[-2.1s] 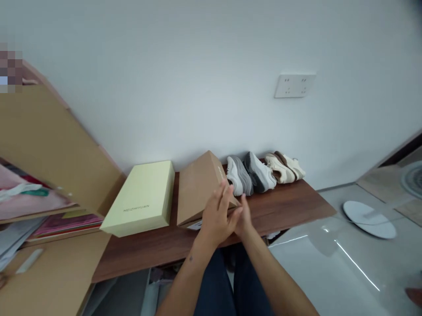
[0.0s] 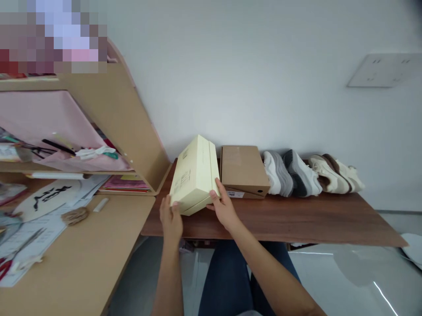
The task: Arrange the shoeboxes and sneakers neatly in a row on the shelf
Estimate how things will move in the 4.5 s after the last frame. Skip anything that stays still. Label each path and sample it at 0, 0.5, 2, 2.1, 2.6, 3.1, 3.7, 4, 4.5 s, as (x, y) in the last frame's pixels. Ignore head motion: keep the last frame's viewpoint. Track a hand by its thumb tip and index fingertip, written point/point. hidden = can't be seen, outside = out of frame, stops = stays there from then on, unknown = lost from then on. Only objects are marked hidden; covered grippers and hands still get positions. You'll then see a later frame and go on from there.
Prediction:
left hand: (173, 201)/(171, 193) (163, 195)/(164, 189) (248, 267)/(240, 284) (240, 273)/(229, 291) unknown
right hand: (210, 192)/(215, 179) (199, 210)/(210, 186) (242, 265)/(250, 282) (240, 269)/(253, 286) (249, 230)/(262, 247) (213, 218)/(222, 186) (194, 193)/(202, 173) (193, 185)/(202, 170) (195, 184)/(208, 171)

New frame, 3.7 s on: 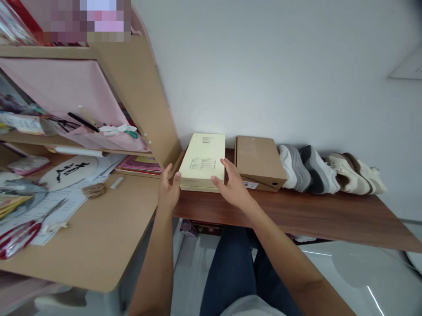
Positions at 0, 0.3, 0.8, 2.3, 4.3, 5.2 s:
left hand: (178, 173)/(172, 165) (181, 168)/(177, 163) (182, 167)/(179, 163) (170, 161)/(168, 158) (195, 173)/(196, 173) (177, 164)/(180, 157)

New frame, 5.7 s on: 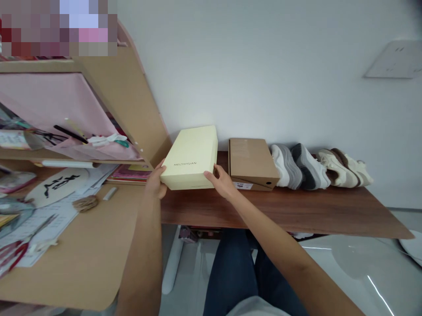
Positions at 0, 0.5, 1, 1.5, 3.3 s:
brown cardboard shoebox: (252, 162) (252, 162) (252, 162) (252, 162) (243, 150)
left hand: (166, 167)/(168, 159) (169, 173)/(170, 166) (170, 173)/(169, 166) (163, 167)/(156, 159) (219, 154)/(213, 147)
right hand: (204, 173)/(210, 164) (204, 182)/(208, 173) (203, 184)/(207, 175) (234, 179)/(239, 159) (266, 163)/(265, 155)

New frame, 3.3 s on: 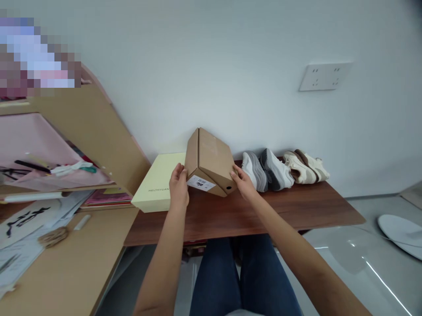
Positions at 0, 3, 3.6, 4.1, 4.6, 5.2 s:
brown cardboard shoebox: (210, 162) (215, 171) (212, 175) stops
left hand: (185, 169)/(180, 163) (198, 182)/(197, 173) (195, 184)/(190, 177) (195, 183)/(188, 176) (207, 173)/(197, 160) (252, 183)/(245, 169)
right hand: (231, 172)/(232, 164) (234, 178)/(230, 174) (229, 182)/(226, 180) (227, 181)/(223, 179) (246, 171)/(246, 164) (286, 171)/(285, 165)

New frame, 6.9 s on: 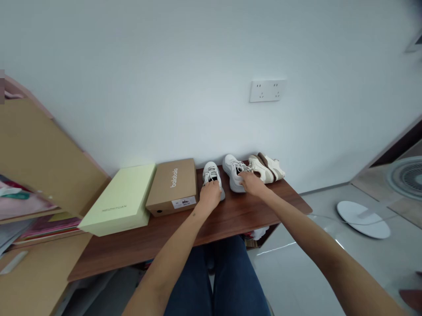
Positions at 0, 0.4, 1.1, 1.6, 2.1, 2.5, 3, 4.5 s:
cream sneaker with brown sole: (260, 169) (260, 169) (260, 169) (260, 169) (260, 169) (259, 170) (254, 169) (249, 167)
cream sneaker with brown sole: (274, 166) (274, 166) (274, 166) (274, 166) (274, 167) (272, 168) (276, 163) (263, 165)
left hand: (220, 193)/(218, 188) (217, 192)/(216, 188) (222, 186)/(220, 178) (254, 191)/(254, 181) (262, 190)/(258, 182) (265, 185)/(259, 183) (261, 180)/(259, 178) (263, 177)/(262, 166)
right hand: (241, 184)/(238, 179) (235, 186)/(232, 182) (239, 179)/(237, 173) (277, 175)/(276, 169) (284, 176)/(284, 171) (280, 179)/(278, 174) (280, 176)/(278, 170) (267, 169)/(264, 161)

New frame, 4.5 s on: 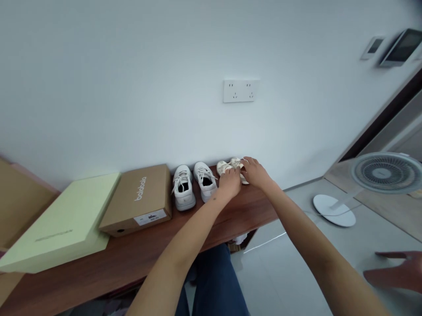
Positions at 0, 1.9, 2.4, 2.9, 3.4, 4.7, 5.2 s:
pale yellow shoebox: (69, 221) (82, 218) (54, 230) (66, 226) (64, 223) stops
brown cardboard shoebox: (140, 199) (140, 199) (140, 199) (140, 199) (125, 201) (124, 206) (124, 206)
left hand: (240, 182)/(239, 170) outside/(25, 254) (31, 252)/outside (76, 242)/(77, 231) (103, 225)/(103, 210) (174, 198)/(176, 198) (239, 186)/(234, 174)
right hand: (243, 173)/(240, 164) (65, 255)/(90, 236) (62, 257)/(54, 265) unknown

